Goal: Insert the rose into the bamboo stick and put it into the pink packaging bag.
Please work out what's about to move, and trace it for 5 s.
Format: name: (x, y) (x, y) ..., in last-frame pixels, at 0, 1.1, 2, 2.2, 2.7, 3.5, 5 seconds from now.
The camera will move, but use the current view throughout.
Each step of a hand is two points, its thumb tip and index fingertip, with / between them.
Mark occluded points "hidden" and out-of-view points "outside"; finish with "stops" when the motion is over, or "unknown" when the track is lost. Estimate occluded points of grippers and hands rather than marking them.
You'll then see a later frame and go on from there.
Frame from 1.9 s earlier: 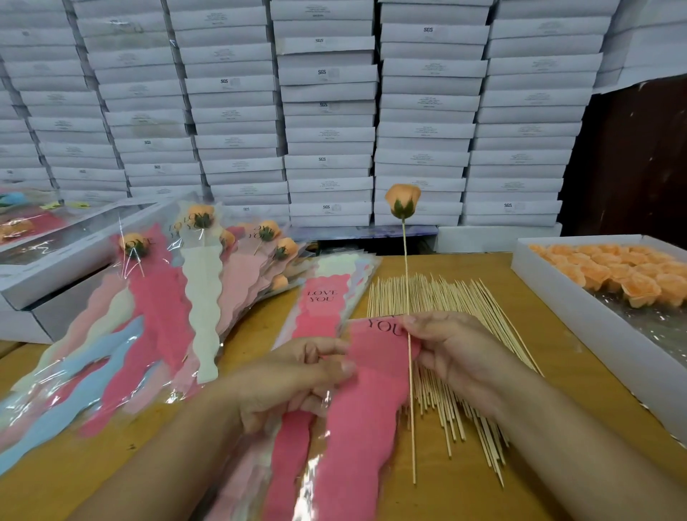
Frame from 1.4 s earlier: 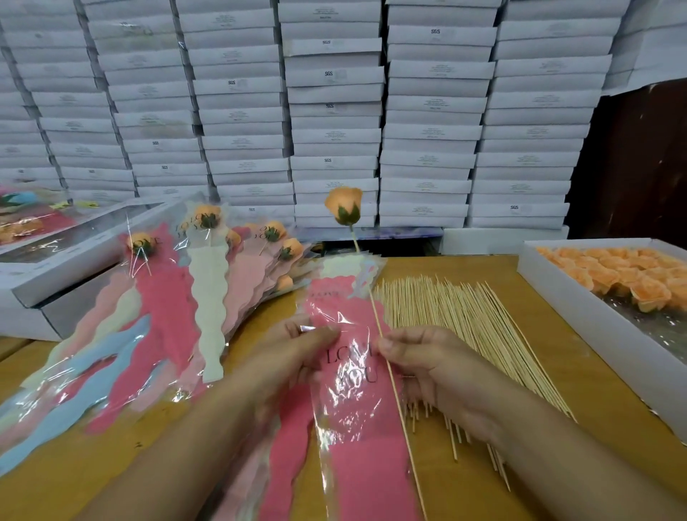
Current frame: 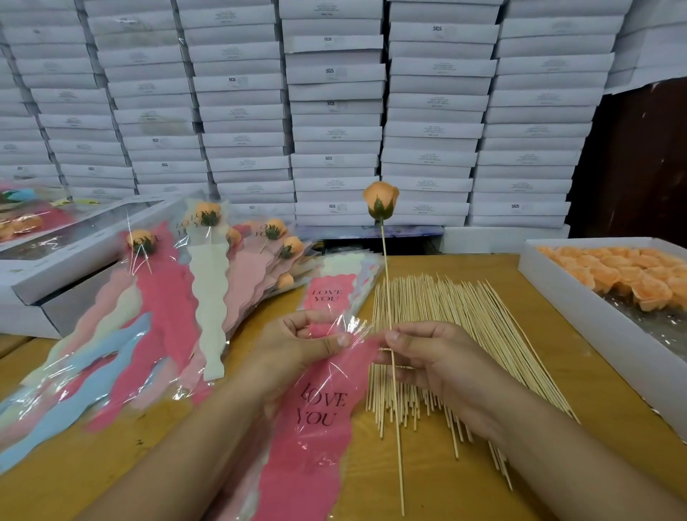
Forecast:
orange rose on a bamboo stick: (381, 201) (476, 49) (418, 110) (434, 107) (448, 110) (384, 171) (444, 208)
pink LOVE YOU packaging bag: (311, 446) (307, 452) (311, 454) (312, 454) (319, 455) (326, 444) (329, 443)
left hand: (351, 348)/(343, 322) (353, 364)/(349, 324) (347, 326)/(350, 345) (346, 329)/(354, 344) (350, 336)/(358, 346) (339, 316)/(345, 327) (372, 390)/(364, 389)
right hand: (382, 339)/(371, 336) (416, 197)/(415, 195) (383, 245)/(383, 244) (388, 239)/(390, 239) (393, 237)/(390, 238) (355, 300)/(356, 295) (413, 263)/(390, 264)

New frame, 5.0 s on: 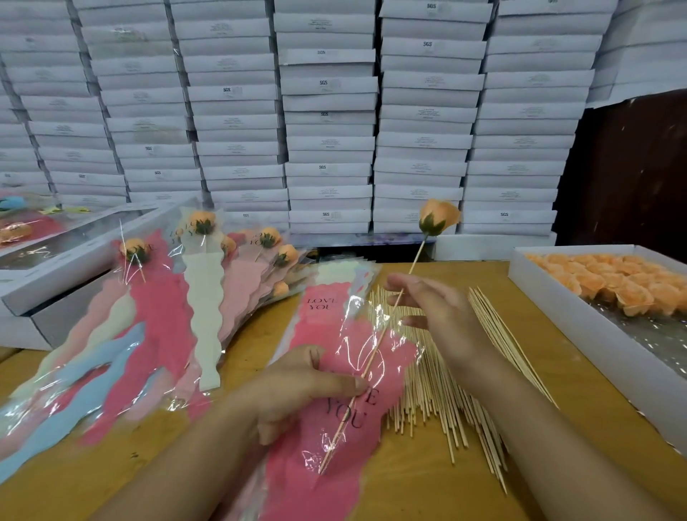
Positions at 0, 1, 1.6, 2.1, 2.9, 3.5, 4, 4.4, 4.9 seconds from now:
orange rose on a bamboo stick: (437, 218) (396, 267) (383, 282) (405, 290) (379, 317) (356, 343) (354, 369) (339, 386) (333, 378)
pink LOVE YOU packaging bag: (327, 451) (320, 454) (320, 455) (321, 459) (321, 462) (318, 462) (315, 466) (301, 466) (313, 461)
left hand: (369, 397)/(361, 396) (368, 377)/(363, 373) (369, 383)/(364, 381) (369, 390)/(355, 392) (371, 392)/(364, 390) (365, 357)/(370, 366) (368, 353)/(365, 378) (351, 338)/(367, 353) (329, 317)/(350, 332)
right hand: (408, 272)/(385, 273) (397, 283)/(376, 278) (381, 297)/(358, 297) (437, 271)/(423, 256) (393, 301)/(377, 293) (364, 332)/(355, 308) (363, 331)/(349, 317) (350, 341)/(337, 325) (377, 298)/(382, 281)

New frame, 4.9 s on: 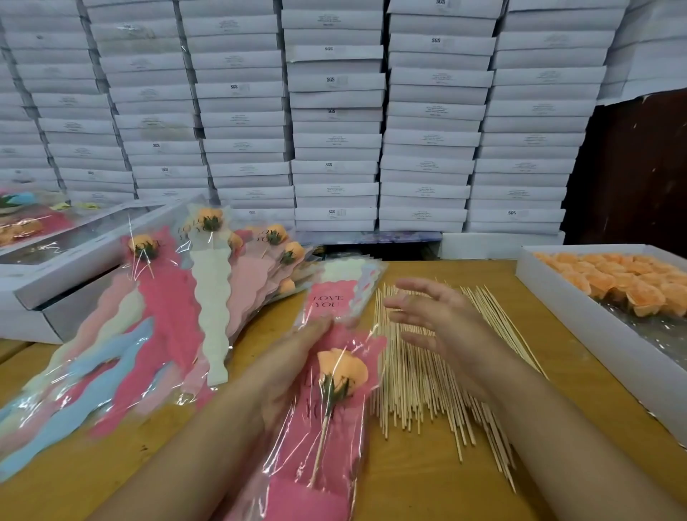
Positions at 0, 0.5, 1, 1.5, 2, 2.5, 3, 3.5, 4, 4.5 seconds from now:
orange rose on a bamboo stick: (340, 375) (333, 337) (403, 275) (394, 272) (368, 248) (248, 228) (230, 228) (278, 196) (244, 227) (246, 229)
pink LOVE YOU packaging bag: (320, 457) (356, 429) (397, 387) (390, 385) (368, 375) (318, 325) (307, 315) (307, 281) (240, 295) (232, 302)
left hand: (337, 313)/(358, 329) (314, 283)/(345, 305) (391, 390)/(379, 394) (396, 394)/(386, 398) (377, 360)/(377, 371) (310, 306)/(315, 313) (306, 302)/(304, 321) (318, 326)/(321, 337) (240, 326)/(213, 304) (249, 328)/(242, 309)
right hand: (385, 295)/(390, 279) (336, 383)/(340, 376) (394, 305)/(392, 307) (386, 304)/(383, 310) (381, 304)/(370, 315) (342, 367)/(335, 374) (349, 377)/(344, 382) (346, 350)/(342, 359) (365, 339)/(350, 347) (369, 336)/(353, 345)

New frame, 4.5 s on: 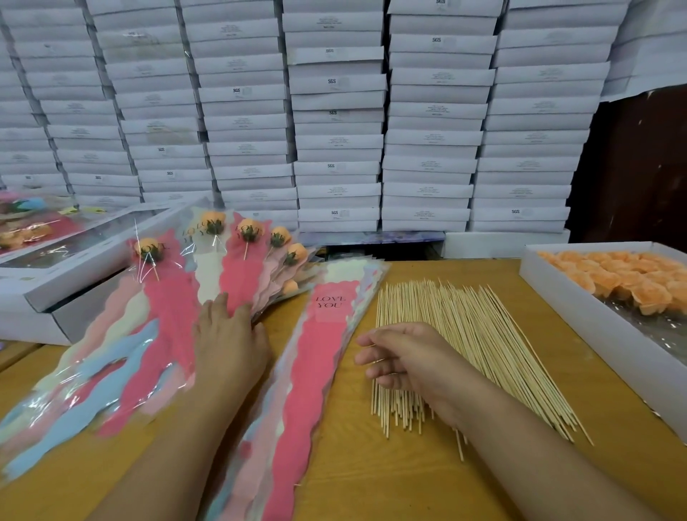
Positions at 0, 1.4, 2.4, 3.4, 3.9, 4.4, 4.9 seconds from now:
orange rose head: hidden hidden hidden (332, 325) (321, 315) (287, 300) (252, 300)
bamboo stick: hidden hidden hidden hidden hidden (382, 288) (362, 323)

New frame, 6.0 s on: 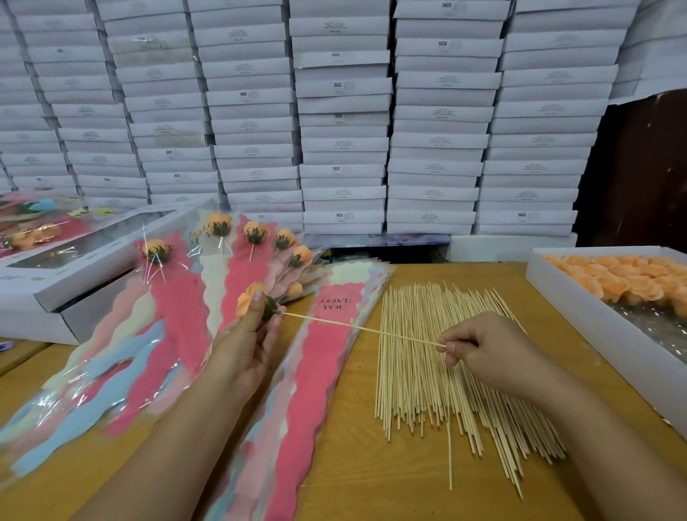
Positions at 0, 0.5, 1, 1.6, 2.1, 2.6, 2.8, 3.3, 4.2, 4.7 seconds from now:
right hand: (447, 342)/(440, 359) (443, 344)/(433, 356) (446, 342)/(437, 357) (445, 343)/(429, 348) (437, 345)/(428, 356) (441, 342)/(432, 356) (442, 342)/(433, 357) (441, 342)/(434, 356) (436, 344)/(425, 357) (421, 348)/(423, 359)

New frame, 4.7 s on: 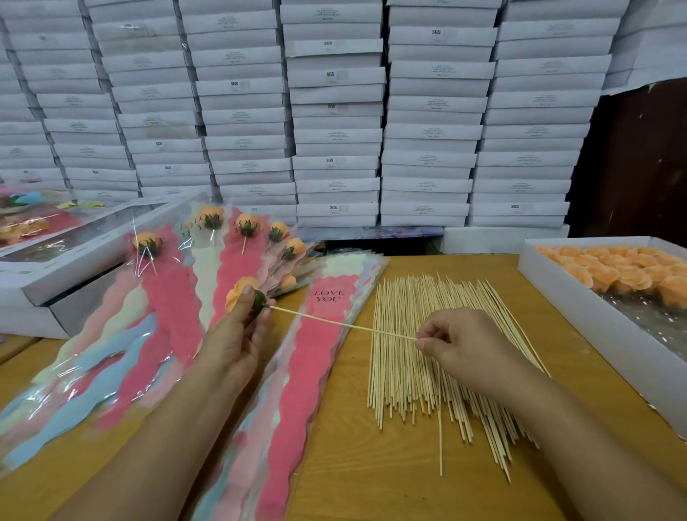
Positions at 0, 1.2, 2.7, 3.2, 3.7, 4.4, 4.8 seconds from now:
orange rose head: (246, 297) (249, 277) (377, 139) (389, 181) (341, 192) (364, 175) (363, 170)
bamboo stick: (349, 325) (351, 316) (421, 280) (403, 309) (385, 320) (394, 304) (389, 304)
pink LOVE YOU packaging bag: (305, 381) (305, 381) (285, 371) (364, 403) (368, 413) (368, 424) (342, 435)
left hand: (255, 288)/(264, 297) (249, 280)/(265, 288) (285, 323)/(295, 330) (347, 355)/(355, 338) (348, 319)/(364, 331) (356, 344)/(366, 351) (348, 336)/(360, 344)
right hand: (413, 337)/(415, 349) (412, 335)/(414, 359) (422, 309)/(411, 303) (399, 338)/(392, 328) (388, 361)/(381, 359) (394, 346)/(387, 341) (387, 347)/(382, 341)

